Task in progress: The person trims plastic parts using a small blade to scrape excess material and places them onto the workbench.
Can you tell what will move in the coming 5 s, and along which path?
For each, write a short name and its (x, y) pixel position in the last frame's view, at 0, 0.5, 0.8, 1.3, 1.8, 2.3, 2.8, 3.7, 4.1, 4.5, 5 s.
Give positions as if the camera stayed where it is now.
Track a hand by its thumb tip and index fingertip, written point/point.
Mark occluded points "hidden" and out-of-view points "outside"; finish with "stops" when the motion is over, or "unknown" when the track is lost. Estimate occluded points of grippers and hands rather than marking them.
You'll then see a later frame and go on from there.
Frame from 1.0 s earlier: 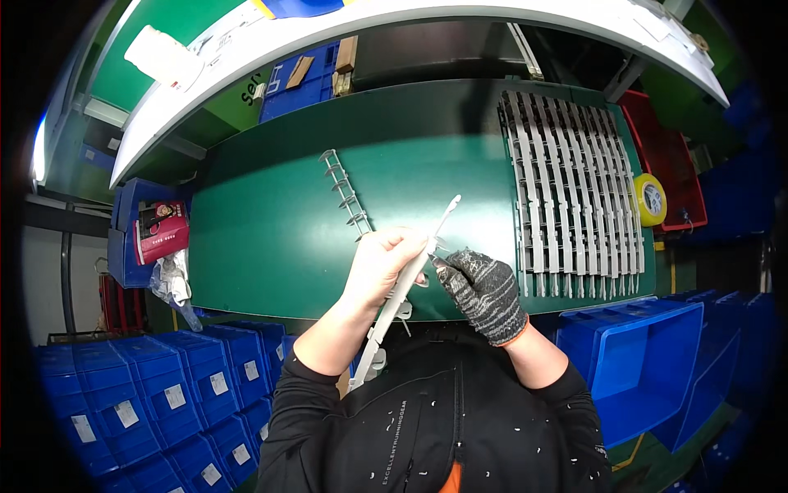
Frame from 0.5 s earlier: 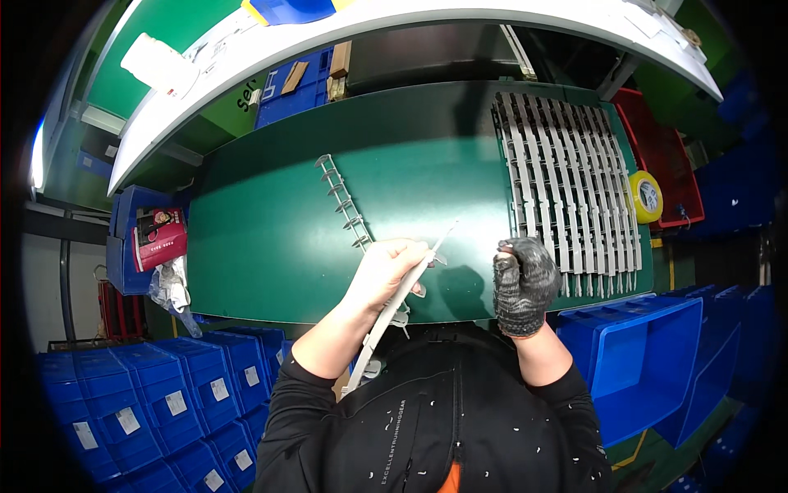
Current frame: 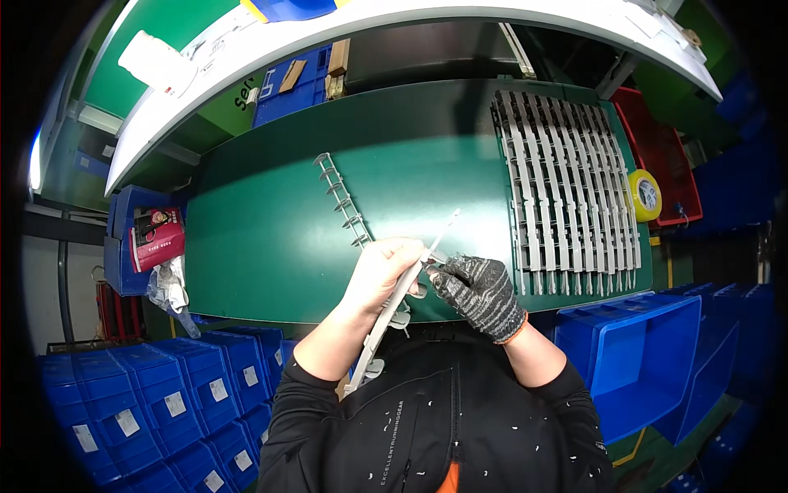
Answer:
long gray ribbed plastic part: (396, 299) (398, 297) (347, 237) (349, 254) (412, 278) (392, 265) (398, 266) (416, 259) (412, 257) (461, 247) (455, 192)
small metal trimming blade: (436, 264) (468, 244) (459, 236) (448, 226) (433, 243) (416, 264) (418, 265) (442, 231) (458, 251) (450, 251) (441, 252)
left hand: (419, 247)/(429, 257) (424, 252)/(427, 256) (332, 217)/(338, 218) (197, 286)/(219, 311) (376, 254)/(406, 267) (389, 240)/(407, 244) (395, 238)/(414, 245) (411, 248)/(408, 268) (416, 247)/(401, 262) (404, 264)/(413, 260) (373, 272)/(380, 291)
right hand: (437, 283)/(432, 273) (447, 266)/(449, 275) (463, 246)/(462, 249) (465, 214)/(456, 216) (443, 209)/(440, 207) (430, 279)/(435, 270) (431, 276)/(439, 269) (457, 242)/(456, 242) (465, 252)/(458, 274) (519, 204)/(515, 204) (457, 250)/(453, 247)

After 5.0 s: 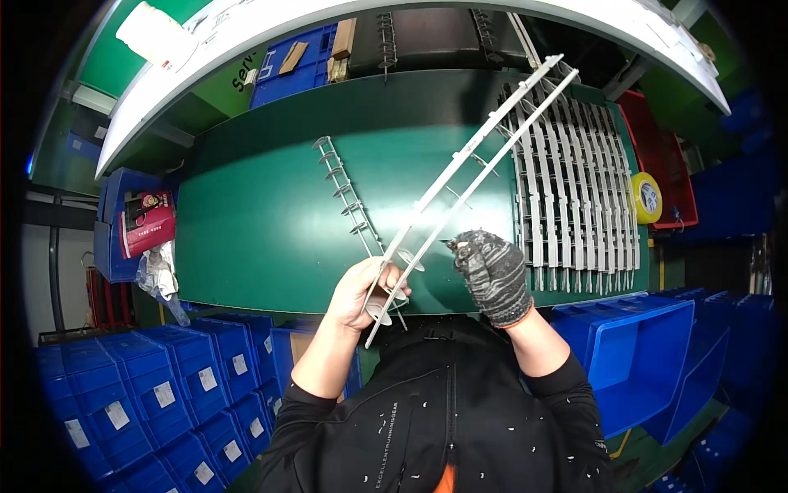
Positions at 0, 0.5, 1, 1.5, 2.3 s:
long gray ribbed plastic part: (465, 182) (472, 182) (467, 175) (454, 203) (401, 218)
long gray ribbed plastic part: (361, 222) (361, 222) (361, 222) (361, 222) (348, 239)
small metal trimming blade: (449, 244) (439, 252) (448, 281) (465, 236) (427, 233)
left hand: (376, 262)/(382, 283) (406, 255)/(416, 266) (418, 256)/(415, 261) (394, 265)/(375, 251) (345, 256)/(347, 248)
right hand: (467, 243)/(462, 240) (451, 268)/(452, 264) (445, 295)/(442, 293) (457, 250)/(464, 235) (422, 257)/(420, 245)

